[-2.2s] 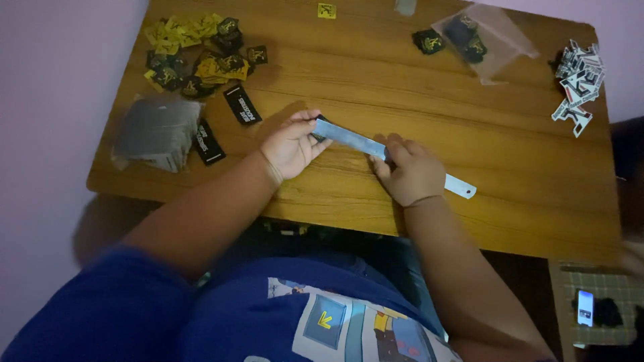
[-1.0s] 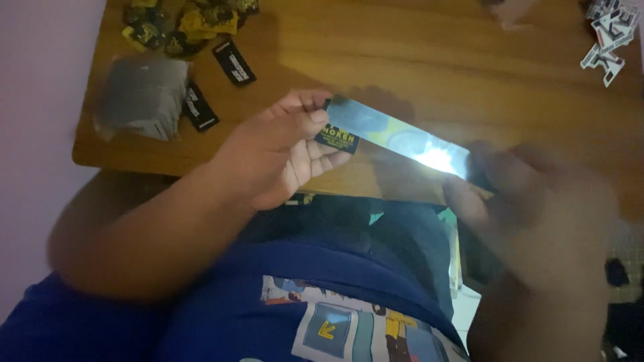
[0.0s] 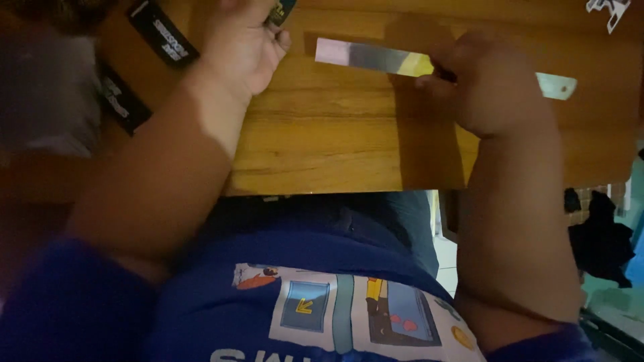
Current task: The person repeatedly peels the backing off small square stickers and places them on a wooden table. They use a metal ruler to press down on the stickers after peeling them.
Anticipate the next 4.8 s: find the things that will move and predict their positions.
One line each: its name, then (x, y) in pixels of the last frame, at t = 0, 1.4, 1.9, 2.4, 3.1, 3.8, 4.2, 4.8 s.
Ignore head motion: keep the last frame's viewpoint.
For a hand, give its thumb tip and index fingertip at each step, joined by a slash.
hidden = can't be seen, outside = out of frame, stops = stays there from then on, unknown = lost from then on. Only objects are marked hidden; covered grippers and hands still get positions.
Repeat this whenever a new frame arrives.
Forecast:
metal ruler: (439, 68) (378, 23) (378, 23) (378, 23) (378, 23) (377, 23) outside outside
black square sticker with yellow logo: (281, 10) hidden outside stops
black square sticker with yellow logo: outside outside outside (343, 19) (270, 5) outside outside outside
left hand: outside (327, 48)/(333, 44) (318, 46)/(320, 50) (331, 40)/(320, 14) (275, 5)/outside outside outside outside
right hand: (424, 82)/(444, 75) outside outside (333, 36)/outside (373, 35)/outside (367, 41)/(353, 15) outside outside

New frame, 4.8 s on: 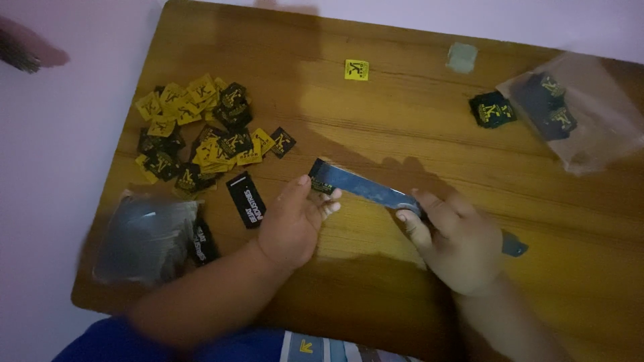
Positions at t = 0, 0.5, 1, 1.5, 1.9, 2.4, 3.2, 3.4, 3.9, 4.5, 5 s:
metal ruler: (418, 207) (415, 208) (417, 210) (420, 209) (424, 208) (425, 208) (423, 208) (425, 208) (428, 209) stops
black square sticker with yellow logo: (323, 177) (324, 183) (325, 184) (325, 188) (317, 179) (323, 185) (326, 176) (332, 181) (332, 189) (328, 182) (331, 189)
left hand: (305, 176)/(322, 184) (321, 194)/(333, 184) (325, 193)/(336, 182) (306, 183)/(328, 184) (313, 186)/(311, 173) (307, 174)/(313, 171) (317, 183)/(312, 174) (320, 188)/(319, 174) (319, 188)/(320, 173) (321, 182)/(316, 179) (319, 179)/(320, 176)
right hand: (404, 211)/(410, 190) (405, 213)/(413, 193) (403, 215)/(414, 194) (407, 215)/(417, 194) (407, 211)/(417, 192) (406, 212)/(418, 192) (406, 212)/(421, 196) (406, 210)/(423, 192) (405, 212)/(422, 193) (415, 210)/(432, 192) (413, 209)/(432, 192)

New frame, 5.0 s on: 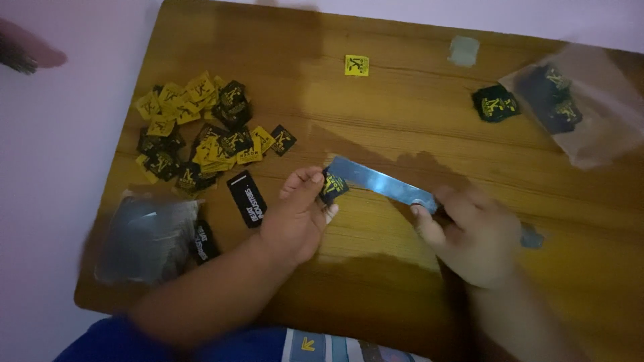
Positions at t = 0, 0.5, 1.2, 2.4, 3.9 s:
metal ruler: (433, 202) (427, 205) (429, 205) (429, 204) (414, 213)
right hand: (415, 205)/(433, 188) (415, 207)/(428, 197) (414, 208)/(431, 207) (411, 209)/(429, 190) (395, 218)/(414, 202)

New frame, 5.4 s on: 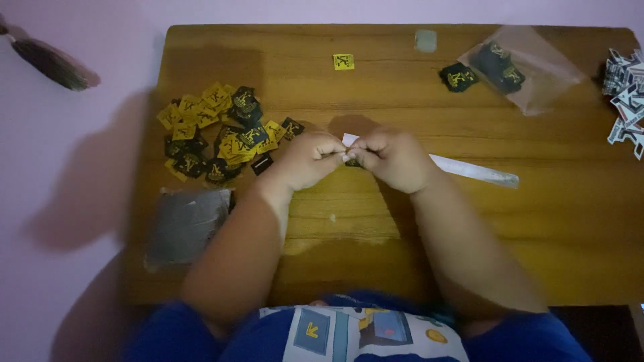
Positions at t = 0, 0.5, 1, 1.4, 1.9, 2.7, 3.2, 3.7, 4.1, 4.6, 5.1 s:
black square sticker with yellow logo: (352, 158) (353, 143) (353, 158) (351, 151) (359, 143) (352, 143) (356, 154) (354, 146) (356, 153) (352, 141) (355, 153)
left hand: (344, 156)/(349, 157) (348, 145)/(350, 141) (354, 152)/(355, 142) (346, 136)/(347, 144) (349, 145)/(350, 137) (342, 140)/(342, 137) (352, 144)/(351, 149) (343, 136)/(345, 139) (350, 138)/(353, 139) (342, 134)/(341, 134) (354, 134)/(352, 137)
right hand: (352, 154)/(354, 154) (355, 149)/(355, 148) (351, 159)/(351, 155) (360, 147)/(358, 145) (358, 143)/(358, 141) (361, 145)/(363, 141) (361, 149)/(358, 145) (361, 145)/(358, 141) (357, 148)/(353, 145) (357, 141)/(355, 138) (357, 147)/(354, 143)

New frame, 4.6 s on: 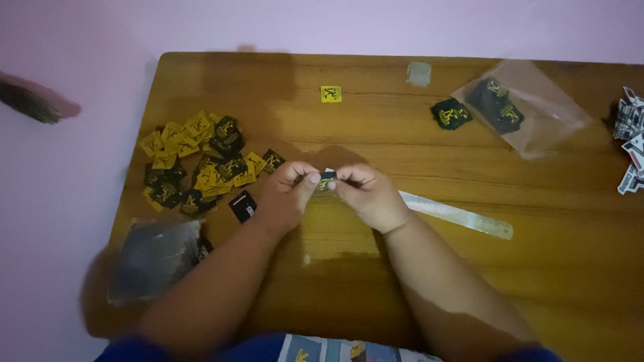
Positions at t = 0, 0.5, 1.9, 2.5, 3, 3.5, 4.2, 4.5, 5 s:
metal ruler: (417, 202) (417, 202) (415, 202) (422, 226) stops
black square sticker with yellow logo: (327, 182) (329, 196) (296, 159) (316, 180) (325, 182) (330, 183) (432, 116) (444, 116) (448, 115)
left hand: (317, 174)/(317, 174) (326, 177)/(325, 179) (286, 154)/(286, 151) (312, 171)/(311, 160) (315, 173)/(326, 166) (320, 181)/(324, 167) (324, 193)/(329, 179) (328, 195)/(334, 183) (321, 188)/(327, 178)
right hand: (332, 182)/(331, 179) (332, 188)/(330, 184) (341, 194)/(336, 173) (321, 199)/(330, 180) (325, 198)/(332, 187) (340, 185)/(339, 179) (435, 134)/(438, 119) (438, 135)/(457, 119) (375, 157)/(374, 139)

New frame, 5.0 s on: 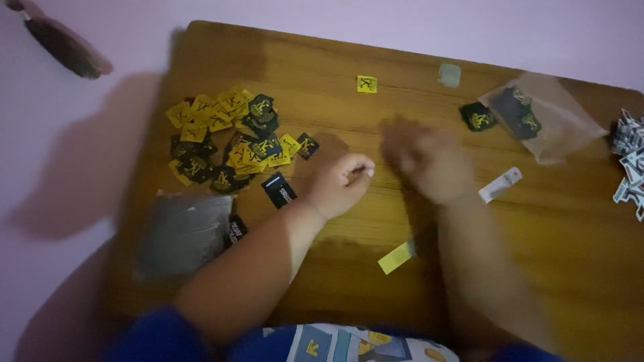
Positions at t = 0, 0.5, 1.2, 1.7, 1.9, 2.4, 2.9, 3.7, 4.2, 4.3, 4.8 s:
metal ruler: (453, 218) (453, 218) (453, 218) (449, 207) (449, 212) (442, 229) (438, 194) (442, 185) (441, 183) (441, 181) (443, 191)
black square sticker with yellow logo: (306, 146) (332, 152) (363, 169) (354, 169) (351, 172) (353, 168) (354, 160) (361, 169) (364, 173) (365, 172) (362, 179)
left hand: (365, 175)/(372, 166) (344, 149)/(334, 137) (356, 165)/(362, 157) (357, 172)/(356, 164) (359, 171)/(360, 167) (359, 168)/(353, 158) (358, 161)/(354, 177) (361, 165)/(364, 174) (357, 156)/(365, 170) (358, 156)/(370, 169) (356, 165)/(364, 177)
right hand: (410, 150)/(412, 132) (342, 181)/(340, 161) (416, 273)/(387, 216) (405, 226)/(393, 207) (423, 223)/(407, 202) (419, 228)/(410, 216) (425, 189)/(425, 170) (420, 179)/(418, 167) (414, 176)/(421, 159) (417, 176)/(421, 159) (428, 177)/(424, 168)

